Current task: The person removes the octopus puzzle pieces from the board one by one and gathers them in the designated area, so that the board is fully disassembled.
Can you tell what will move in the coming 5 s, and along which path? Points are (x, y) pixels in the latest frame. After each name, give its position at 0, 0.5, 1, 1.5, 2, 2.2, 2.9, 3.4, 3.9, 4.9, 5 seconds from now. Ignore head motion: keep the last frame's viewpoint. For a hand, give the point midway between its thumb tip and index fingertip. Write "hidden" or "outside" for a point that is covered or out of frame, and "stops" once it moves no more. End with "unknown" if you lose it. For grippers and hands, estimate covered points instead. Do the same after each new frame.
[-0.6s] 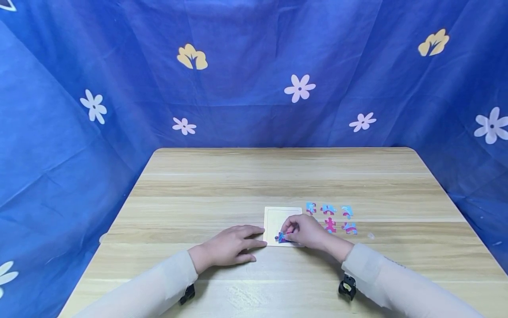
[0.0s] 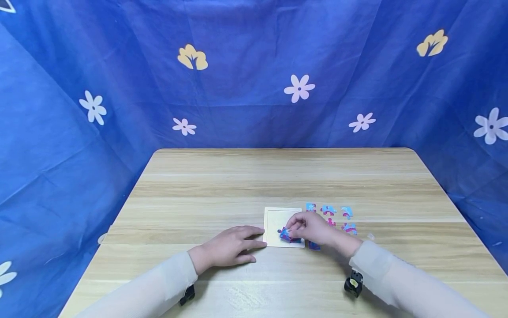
blue and purple edge puzzle piece: (286, 234) (297, 233) (312, 233) (325, 241) (331, 247) stops
right hand: (275, 234) (288, 231) (303, 231) (314, 238) (319, 245) (321, 244) (322, 240) (308, 233) (291, 231) (280, 233) (280, 233)

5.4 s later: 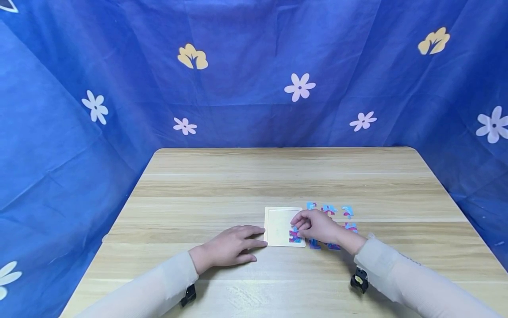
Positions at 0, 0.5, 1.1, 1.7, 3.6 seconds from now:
pink and blue corner puzzle piece: (294, 236) (296, 236) (309, 230) (330, 229) (356, 245)
right hand: (282, 232) (283, 234) (296, 226) (316, 225) (344, 241)

